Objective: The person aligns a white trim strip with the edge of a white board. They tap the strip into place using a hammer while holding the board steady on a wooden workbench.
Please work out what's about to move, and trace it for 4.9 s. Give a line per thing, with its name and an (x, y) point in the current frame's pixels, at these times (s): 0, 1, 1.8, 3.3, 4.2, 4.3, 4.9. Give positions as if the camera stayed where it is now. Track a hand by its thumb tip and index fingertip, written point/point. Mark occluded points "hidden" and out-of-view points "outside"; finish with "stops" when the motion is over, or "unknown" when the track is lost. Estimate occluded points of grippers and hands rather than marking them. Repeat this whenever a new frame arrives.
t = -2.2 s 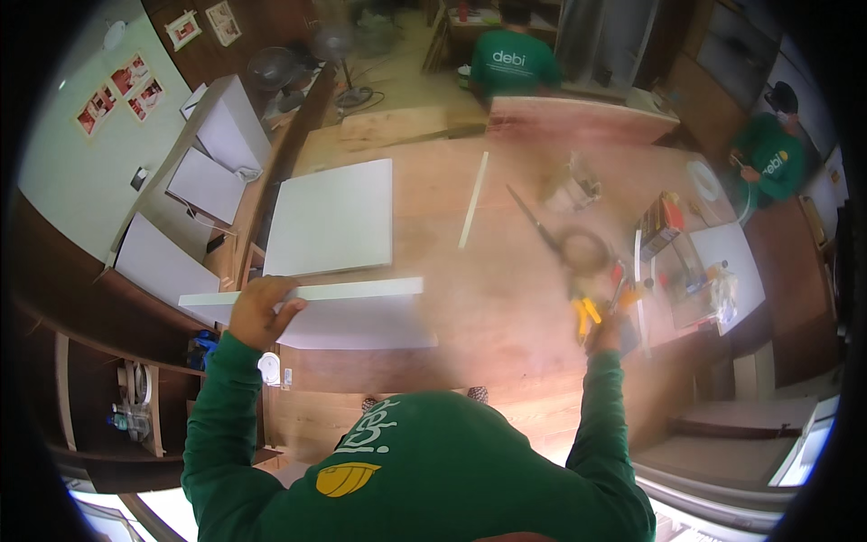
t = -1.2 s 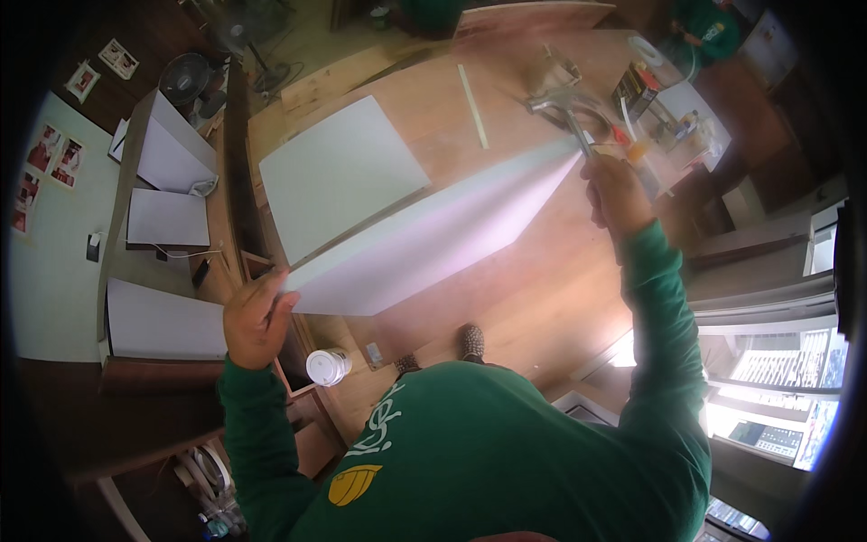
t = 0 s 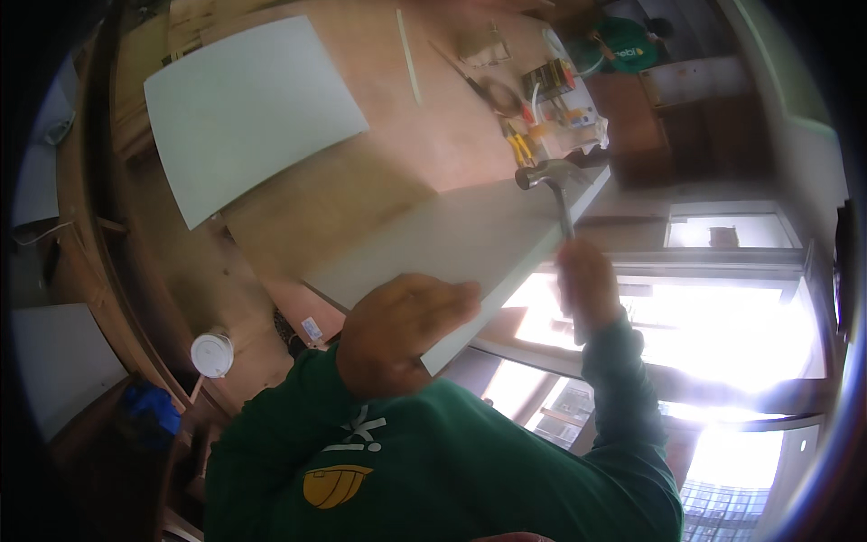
white board with edge trim strip: (461, 251) (444, 273) (487, 274) (515, 235) (519, 250) (520, 256) (496, 266)
claw hammer: (564, 224) (564, 265) (445, 345) (583, 185) (639, 183) (629, 182) (599, 183)
left hand: (452, 342)/(480, 306) (462, 362)/(470, 321) (453, 356)/(454, 301) (411, 323)/(420, 289) (427, 329)/(439, 295) (431, 331)/(444, 297) (424, 338)/(444, 300)
right hand: (569, 243)/(561, 266) (564, 287)/(554, 312) (461, 389)/(466, 402) (584, 203)/(570, 219) (635, 189)/(621, 205) (630, 191)/(617, 212) (607, 195)/(601, 225)

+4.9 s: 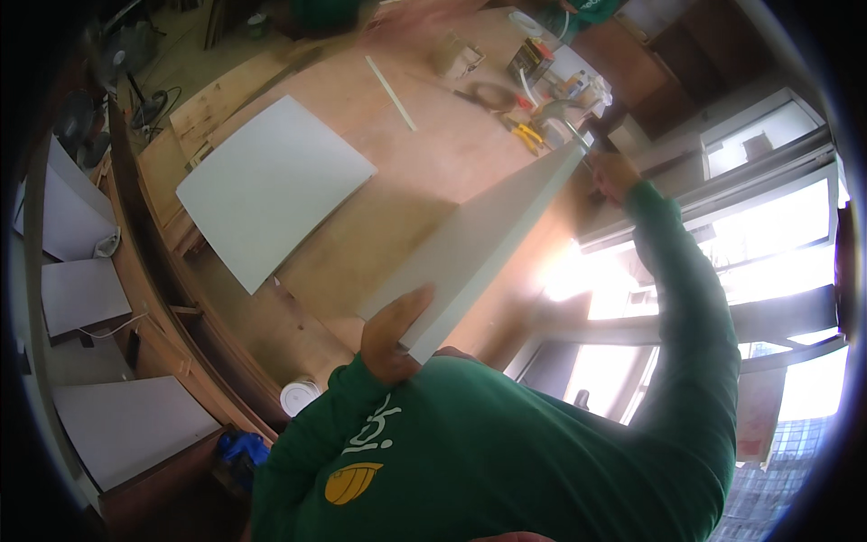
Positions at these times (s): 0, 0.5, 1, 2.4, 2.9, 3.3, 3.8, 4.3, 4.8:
white board with edge trim strip: (474, 251) (468, 264) (468, 268) (476, 262) (470, 273) (481, 265) (494, 245) (488, 232) (484, 225)
claw hammer: (580, 140) (547, 176) (494, 251) (463, 291) (524, 228) (485, 263) (460, 281) (538, 175) (526, 180)
left hand: (432, 330)/(431, 292) (439, 333)/(437, 297) (439, 334)/(437, 295) (449, 341)/(440, 298) (448, 338)/(442, 302) (441, 336)/(439, 301) (431, 324)/(425, 292) (416, 318)/(412, 286) (408, 316)/(404, 289)
right hand: (592, 147)/(599, 179) (562, 203)/(573, 232) (518, 285)/(532, 310) (499, 325)/(510, 343) (543, 266)/(543, 277) (518, 297)/(523, 310) (502, 318)/(493, 315) (552, 211)/(546, 229) (543, 211)/(539, 227)

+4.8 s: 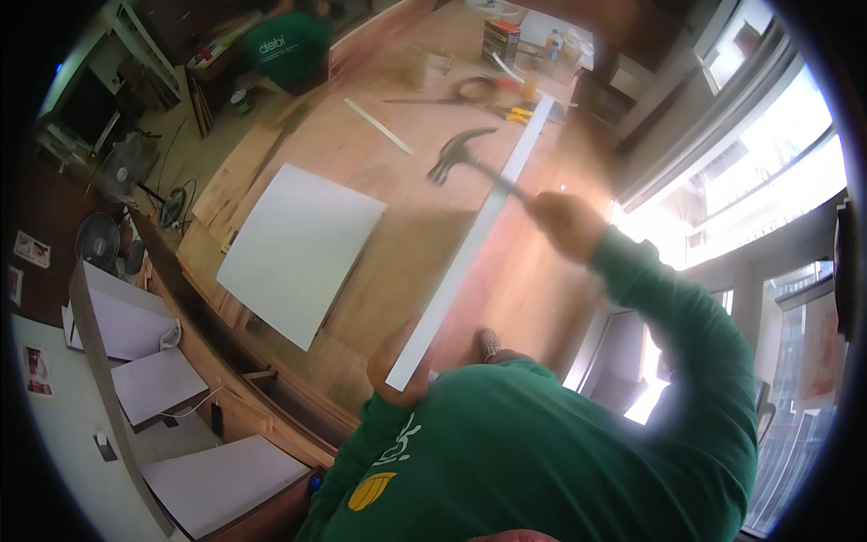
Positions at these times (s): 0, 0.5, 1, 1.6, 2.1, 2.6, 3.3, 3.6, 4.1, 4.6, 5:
white board with edge trim strip: (474, 238) (468, 229) (466, 237) (463, 251) (458, 258) (466, 234) (485, 188) (498, 165) (501, 152) (504, 149) (506, 142)
claw hammer: (499, 179) (559, 113) (546, 96) (452, 234) (542, 216) (595, 249) (563, 197) (552, 181) (494, 140) stops
left hand: (424, 346)/(415, 323) (417, 344)/(405, 324) (423, 344)/(412, 321) (429, 340)/(417, 316) (423, 339)/(400, 321) (395, 369)/(374, 359) (447, 248)/(421, 229) (486, 194)/(466, 173) (501, 152)/(486, 138) (501, 147)/(486, 133) (508, 141)/(495, 125)
right hand: (524, 205)/(531, 221) (562, 106)/(572, 132) (556, 94)/(573, 125) (507, 246)/(511, 263) (548, 243)/(541, 270) (583, 258)/(584, 269) (557, 218)/(561, 224) (548, 200)/(553, 203) (494, 157)/(500, 159) (494, 149)/(498, 149) (498, 151)/(498, 146)

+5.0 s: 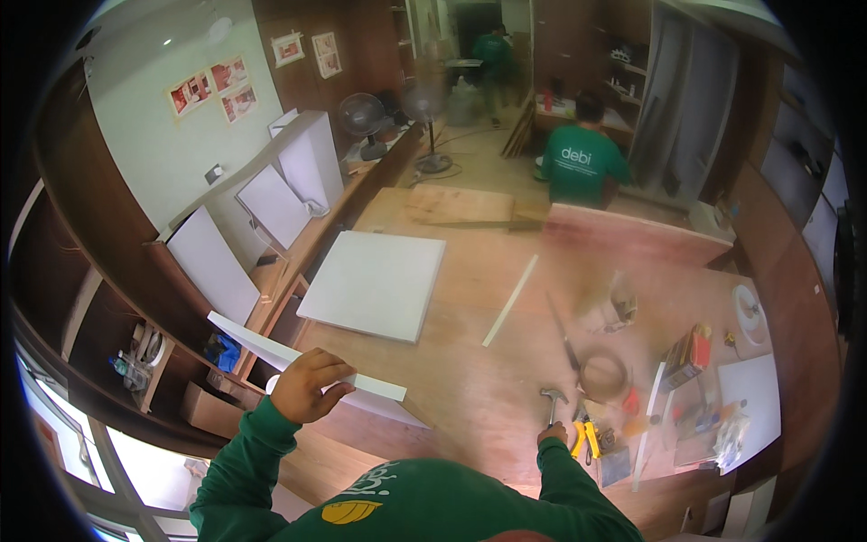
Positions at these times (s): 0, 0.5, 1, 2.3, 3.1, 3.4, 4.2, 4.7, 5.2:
white board with edge trim strip: (332, 382) (327, 384) (310, 382) (307, 378) (326, 381) (332, 378) stops
left hand: (350, 390)/(352, 372) (355, 393)/(355, 374) (365, 388)/(369, 369) (386, 394)/(393, 373) (361, 375)/(364, 372) (361, 364)/(362, 367) (358, 361)/(356, 364) (358, 364)/(355, 369) (340, 331)/(341, 354)
right hand: (546, 429)/(555, 427) (519, 445)/(520, 440) (512, 446)/(510, 442) (552, 449)/(560, 447) (543, 450)/(550, 447) stops

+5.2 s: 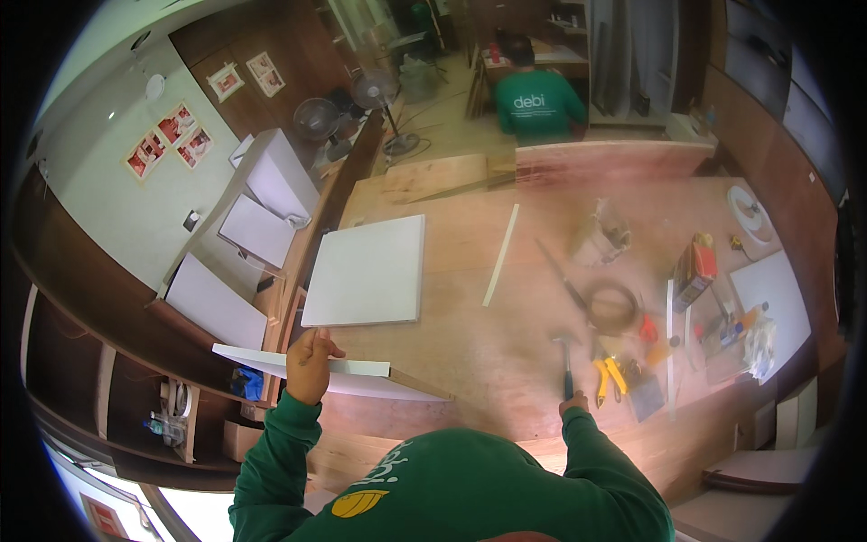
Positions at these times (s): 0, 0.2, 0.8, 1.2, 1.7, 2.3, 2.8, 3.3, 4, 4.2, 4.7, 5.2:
white board with edge trim strip: (332, 375) (334, 374) (334, 373) (333, 370) (329, 373) (322, 373) (321, 372) (317, 373) (304, 368) (287, 362) (278, 362) (272, 368)
claw hammer: (568, 369) (568, 369) (568, 369) (566, 368) (557, 360) (539, 409) (533, 408) (527, 407) (502, 420) (464, 432) (394, 426) (365, 421)
left hand: (323, 328)/(333, 350) (318, 322)/(327, 347) (330, 332)/(329, 338) (356, 372)/(354, 352) (365, 372)/(358, 352) (368, 369)/(360, 352) (370, 369)/(361, 350) (370, 369)/(363, 351) (286, 359)/(282, 346) (269, 354)/(266, 342) stops
right hand: (569, 402)/(576, 396) (569, 403)/(576, 396) (564, 396)/(577, 394) (559, 390)/(566, 384) (545, 371)/(549, 372) (534, 425)/(534, 418) (531, 420)/(530, 415) (526, 413)/(528, 414) (521, 396)/(520, 395) (507, 401)/(506, 394) (430, 417)/(440, 404) (399, 419)/(413, 405)

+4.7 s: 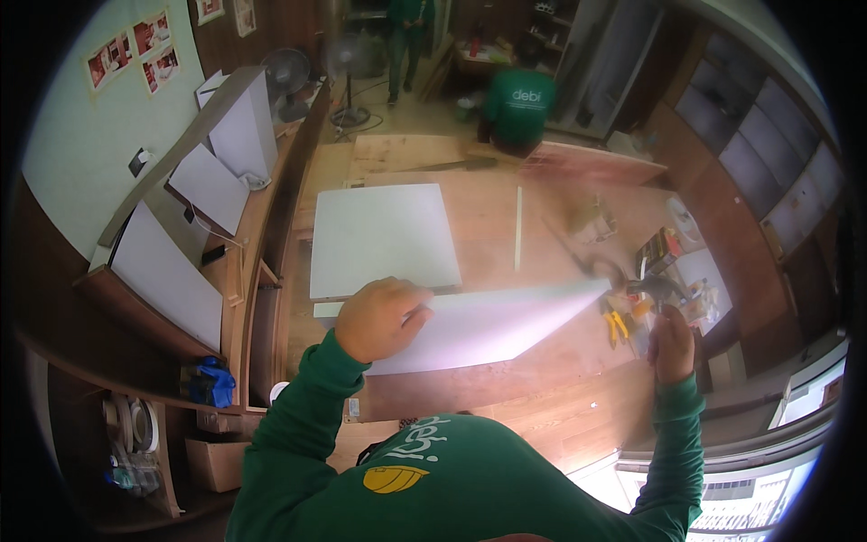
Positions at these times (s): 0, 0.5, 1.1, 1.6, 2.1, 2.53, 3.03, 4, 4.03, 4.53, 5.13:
white board with edge trim strip: (461, 325) (456, 336) (452, 337) stops
claw hammer: (660, 322) (643, 326) (634, 327) (622, 324) (616, 325) (614, 326) stops
left hand: (426, 314)/(426, 298) (428, 321)/(430, 306) (430, 323)/(431, 308) (432, 324)/(432, 307) (430, 324)/(433, 307) (431, 323)/(434, 306) (431, 325)/(433, 309) stops
right hand: (661, 315)/(651, 310) (647, 324)/(639, 316) (635, 327)/(627, 324) (625, 325)/(617, 322) (617, 323)/(611, 320) (616, 324)/(608, 320) stops

